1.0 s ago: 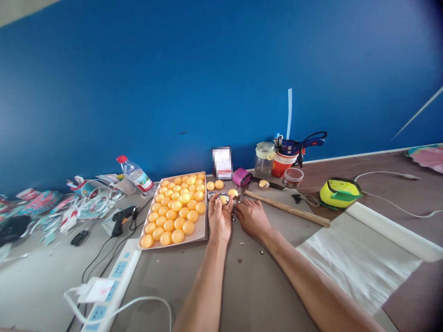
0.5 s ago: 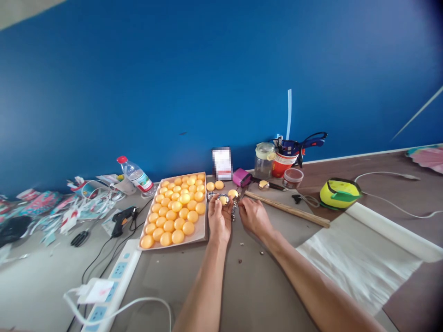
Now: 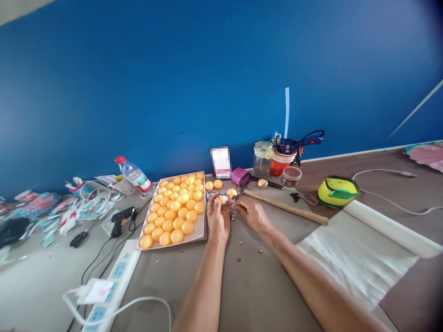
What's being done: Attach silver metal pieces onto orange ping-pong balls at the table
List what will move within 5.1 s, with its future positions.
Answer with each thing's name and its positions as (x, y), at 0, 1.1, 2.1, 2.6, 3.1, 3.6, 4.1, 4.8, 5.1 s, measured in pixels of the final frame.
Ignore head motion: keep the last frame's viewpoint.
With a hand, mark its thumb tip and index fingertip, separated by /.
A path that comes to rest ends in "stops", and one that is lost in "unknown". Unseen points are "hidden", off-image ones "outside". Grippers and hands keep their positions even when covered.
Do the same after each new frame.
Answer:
orange ping-pong ball with silver studs: (222, 198) (228, 200) (231, 202) (221, 200) (222, 199) (225, 199) (228, 200) stops
left hand: (220, 198)/(217, 195) (226, 200)/(224, 196) (228, 202)/(225, 199) (219, 199)/(215, 196) (219, 199)/(217, 195) (223, 199)/(220, 195) (225, 199)/(223, 195) (229, 201)/(224, 196) (229, 203)/(225, 197)

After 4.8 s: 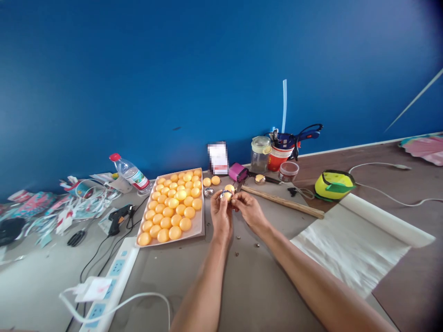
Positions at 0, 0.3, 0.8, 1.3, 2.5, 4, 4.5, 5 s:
orange ping-pong ball with silver studs: (227, 196) (227, 197) (218, 193) (219, 194) (227, 196) (216, 194) (222, 195) (227, 197)
left hand: (226, 197)/(221, 193) (226, 198)/(222, 193) (214, 195)/(214, 193) (215, 194)/(215, 192) (225, 196)/(223, 192) (211, 194)/(213, 191) (217, 194)/(217, 189) (221, 193)/(225, 188)
right hand: (231, 200)/(235, 202) (231, 200)/(235, 202) (235, 203)/(233, 204) (234, 204)/(231, 208) (234, 198)/(237, 198) (242, 203)/(238, 205) (241, 198)/(239, 198) (237, 198)/(236, 197)

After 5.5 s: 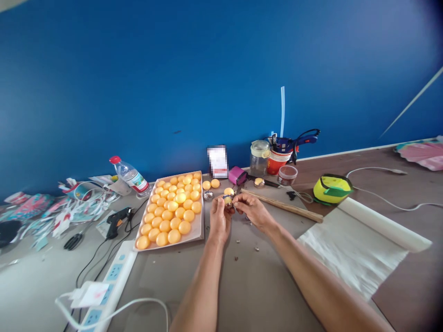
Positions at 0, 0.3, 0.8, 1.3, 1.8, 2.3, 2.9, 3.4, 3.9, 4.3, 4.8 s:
orange ping-pong ball with silver studs: (228, 201) (228, 201) (229, 202) (223, 200) (220, 199) (221, 200) (225, 199) (228, 200) (230, 201) (231, 202) (218, 201)
left hand: (222, 198)/(225, 198) (223, 198)/(226, 199) (225, 201)/(226, 199) (215, 197)/(220, 195) (216, 197)/(217, 191) (216, 197)/(217, 191) (220, 197)/(221, 192) (225, 198)/(226, 192) (228, 199)/(229, 194) (226, 200)/(229, 194) (209, 195)/(219, 199)
right hand: (233, 203)/(234, 205) (233, 204)/(234, 206) (234, 205)/(236, 206) (242, 202)/(239, 202) (240, 205)/(237, 200) (243, 199)/(239, 202) (237, 199)/(238, 200) (235, 201)/(237, 202) (235, 204)/(236, 204) (235, 201)/(239, 202) (243, 212)/(241, 208)

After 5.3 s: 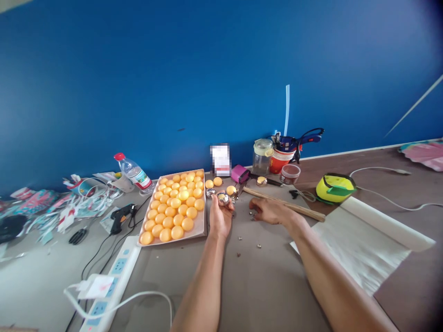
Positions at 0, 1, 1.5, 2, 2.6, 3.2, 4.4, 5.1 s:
orange ping-pong ball with silver studs: (223, 199) (225, 199) (229, 200) (235, 202) (236, 206) (226, 200) stops
right hand: (256, 218)/(251, 210) (243, 202)/(244, 204) (242, 198)/(241, 196) (238, 202)/(240, 203) (237, 206)/(244, 207) (251, 218)/(244, 216) (250, 208)/(243, 208) (251, 208)/(248, 211)

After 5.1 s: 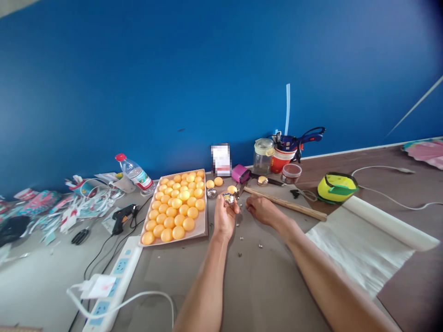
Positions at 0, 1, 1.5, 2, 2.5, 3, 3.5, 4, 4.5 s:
left hand: (222, 194)/(230, 195) (229, 197)/(230, 191) (231, 197)/(232, 193) (231, 199)/(233, 196) (221, 195)/(225, 192) (218, 194)/(222, 191) (227, 195)/(229, 193) (230, 197)/(232, 193) (233, 199)/(234, 195)
right hand: (252, 208)/(249, 211) (238, 203)/(239, 203) (237, 205)/(239, 205) (238, 205)/(242, 206) (246, 208)/(243, 206) (243, 205)/(240, 204) (242, 195)/(244, 199) (238, 201)/(241, 202) (239, 202)/(242, 204)

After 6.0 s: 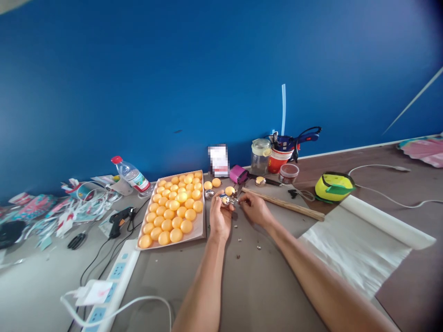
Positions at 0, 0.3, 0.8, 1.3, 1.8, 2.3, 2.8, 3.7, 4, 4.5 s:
orange ping-pong ball with silver studs: (226, 201) (222, 199) (221, 202) (217, 204) stops
hammer with wooden handle: (277, 201) (277, 202) (276, 198) (262, 202) (254, 206) (252, 207) (255, 207) (252, 210) stops
left hand: (221, 196)/(222, 193) (216, 195)/(222, 191) (213, 196)/(223, 197) (209, 197)/(218, 197) (209, 197)/(216, 200) (209, 197)/(217, 202) (203, 198)/(216, 200) (203, 198)/(214, 205) stops
right hand: (244, 203)/(239, 204) (253, 194)/(250, 190) (263, 194)/(264, 191) (252, 195)/(253, 196) (245, 200)/(247, 201) (244, 199)/(248, 202) (250, 196)/(252, 198) (240, 200)/(249, 207) (241, 200)/(251, 208) (238, 201)/(248, 209)

